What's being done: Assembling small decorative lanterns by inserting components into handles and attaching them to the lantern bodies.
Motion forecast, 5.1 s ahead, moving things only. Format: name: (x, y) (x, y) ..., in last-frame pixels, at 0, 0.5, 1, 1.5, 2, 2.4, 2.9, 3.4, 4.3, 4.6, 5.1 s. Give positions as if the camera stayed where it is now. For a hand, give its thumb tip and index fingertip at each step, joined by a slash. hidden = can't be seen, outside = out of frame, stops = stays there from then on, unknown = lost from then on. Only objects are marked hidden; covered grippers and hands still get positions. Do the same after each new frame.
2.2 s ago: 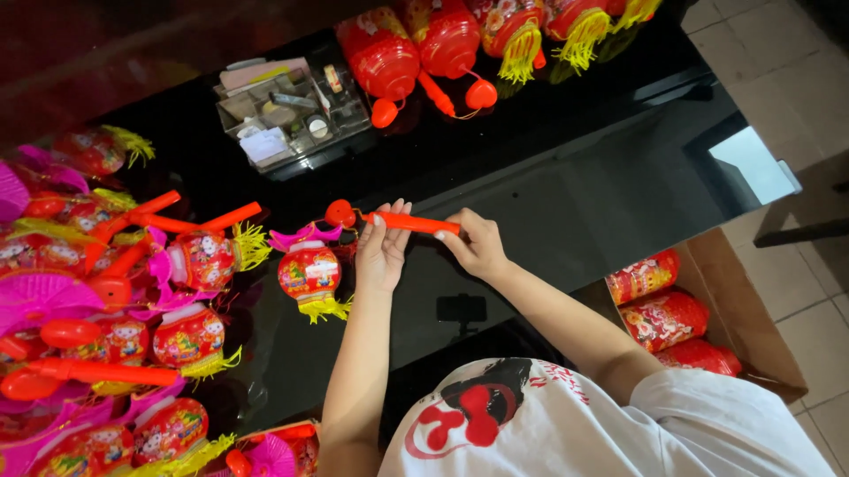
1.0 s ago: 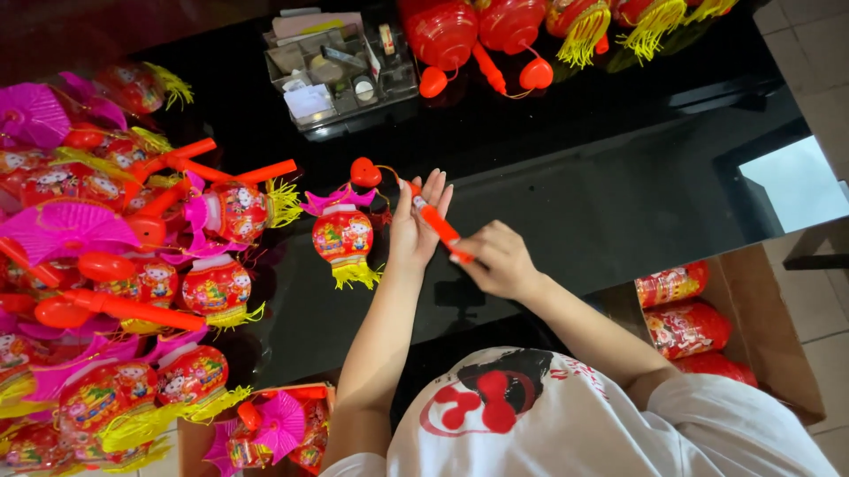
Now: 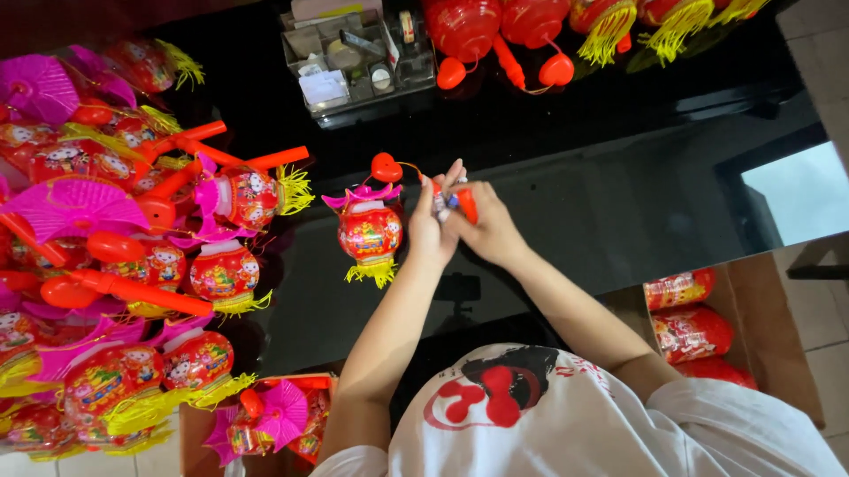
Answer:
red plastic handle tube: (466, 204) (461, 195) (460, 175) (497, 200) (460, 198) (461, 192) (460, 195) stops
blue and white battery: (460, 175) (459, 167) (467, 155) stops
blue and white battery: (446, 204) (444, 193) (447, 168) (450, 177) stops
left hand: (427, 175)/(445, 176) (423, 175)/(444, 179) (407, 172)/(426, 167) (425, 172)/(433, 161) (410, 171)/(421, 163) (416, 172)/(423, 164) (412, 173)/(421, 164) (426, 180)/(428, 162) (428, 183)/(425, 163) (433, 184)/(431, 164) (436, 185)/(431, 164)
right hand: (445, 213)/(451, 188) (451, 203)/(453, 184) (456, 185)/(459, 165) (499, 201)/(497, 185) (473, 207)/(477, 197) (477, 206)/(479, 197) (471, 208)/(479, 199) (481, 208)/(480, 197) (463, 219)/(474, 196) (472, 214)/(475, 206) (472, 212)/(477, 205)

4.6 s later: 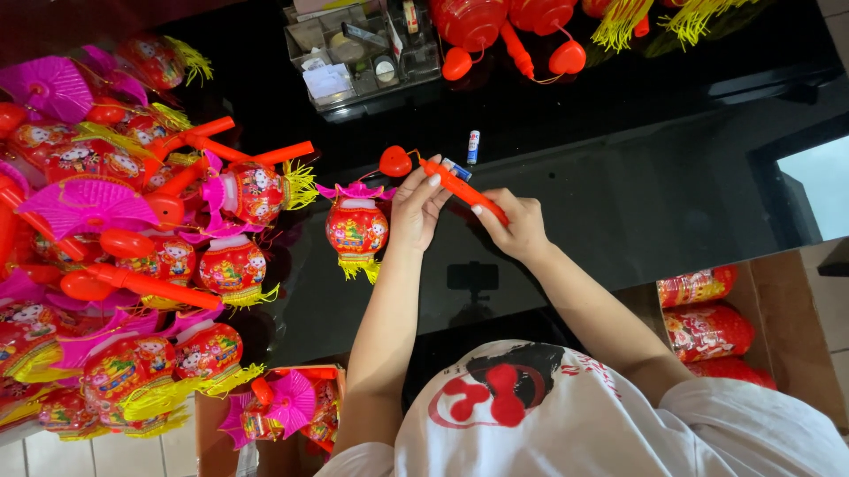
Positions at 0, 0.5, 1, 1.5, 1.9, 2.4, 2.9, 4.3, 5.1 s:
red lantern with pink roof and yellow tassel: (357, 225) (357, 225) (357, 225) (357, 225) (357, 225) (357, 225) (357, 225) (357, 225) (332, 402)
red plastic handle tube: (471, 196) (469, 193) (470, 196) (470, 196) (468, 195) (465, 194) (461, 194) (460, 205) (297, 352)
left hand: (438, 178)/(436, 157) (440, 178)/(436, 157) (439, 178)/(434, 160) (438, 177)/(433, 157) (432, 176)/(428, 162) (428, 175)/(423, 163) (423, 174)/(419, 163) (459, 227)/(435, 194) (375, 435)/(307, 407)
right hand: (477, 209)/(479, 200) (477, 206)/(482, 199) (468, 210)/(482, 193) (473, 208)/(482, 190) (473, 207)/(480, 198) (474, 208)/(482, 199) (470, 212)/(483, 192) (491, 213)/(485, 212) (312, 360)/(301, 334)

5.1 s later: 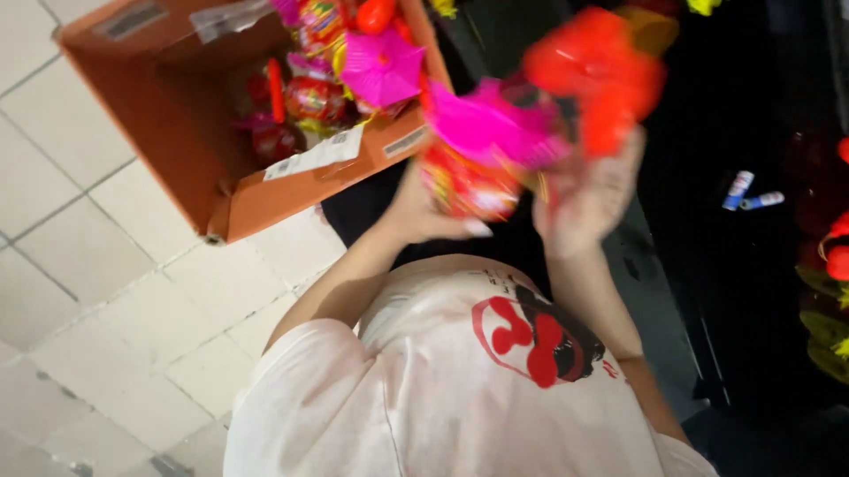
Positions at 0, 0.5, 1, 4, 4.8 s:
red lantern with pink roof and yellow tassel: (478, 166) (323, 146) (335, 140) (425, 211) (425, 211)
red plastic handle tube: (604, 119) (338, 122) hidden hidden hidden
left hand: (486, 239)/(476, 142) (354, 153)/(313, 149) (362, 155)/(305, 144) (807, 282)/outside outside
right hand: (611, 148)/(631, 115) (374, 160)/(366, 122) (385, 194)/(385, 171) outside outside

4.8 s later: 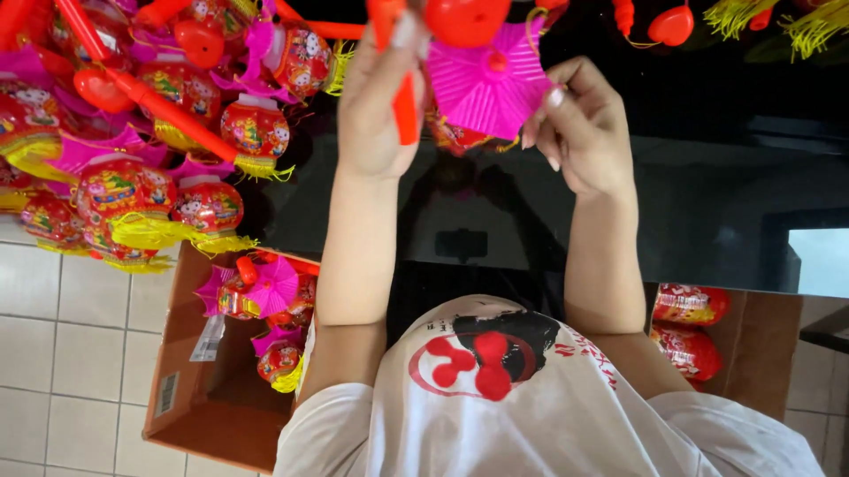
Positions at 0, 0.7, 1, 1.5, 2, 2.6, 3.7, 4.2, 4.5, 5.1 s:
red lantern with pink roof and red handle: (484, 90) (478, 109) (468, 110) (462, 113) (463, 97) (451, 62) (464, 64) (483, 61) (497, 70) (511, 88)
left hand: (409, 40)/outside (375, 46)/(386, 55) (358, 38)/(371, 46) (351, 22)/(370, 57) (338, 20)/(356, 31) (345, 18)/outside (352, 35)/(373, 44) (374, 67)/(408, 85) (369, 59)/(407, 81) (461, 81)/(409, 92)
right hand: (550, 87)/(543, 94) (563, 31)/(548, 37) (601, 40)/(594, 41) (523, 102)/(522, 102) (558, 86)/(564, 76) (536, 101)/(547, 84) (489, 112)/(548, 81) (471, 109)/(470, 105) (456, 112)/(565, 30) (533, 125)/(574, 15)

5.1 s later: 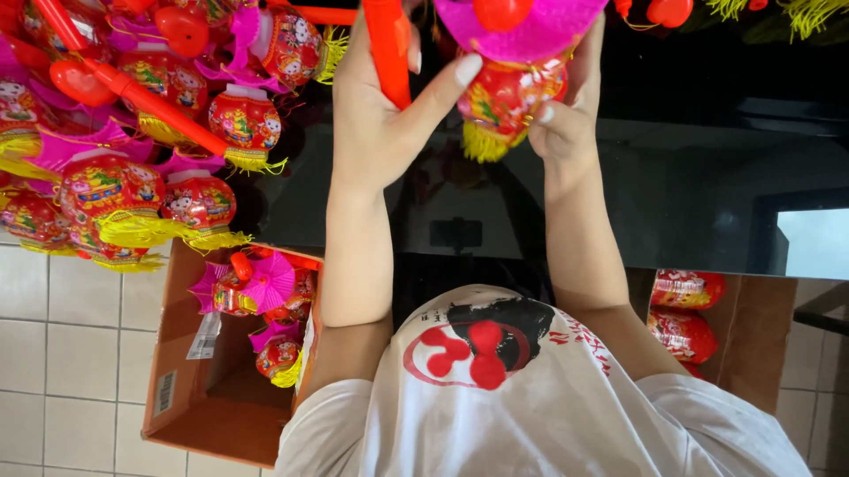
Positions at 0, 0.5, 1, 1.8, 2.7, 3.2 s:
red lantern with pink roof and red handle: (515, 69) (512, 57) (535, 61) (564, 74) (517, 80) (478, 78)
left hand: (465, 60)/(411, 73) (488, 80)/(419, 70) (464, 115)/(458, 110) (470, 106)/(437, 81) (538, 146)/(417, 53) (481, 104)/(424, 39)
right hand: (535, 109)/outside (516, 108)/outside (536, 113)/(599, 5) (552, 120)/(598, 17) (468, 123)/(572, 113) (466, 163)/(567, 107)

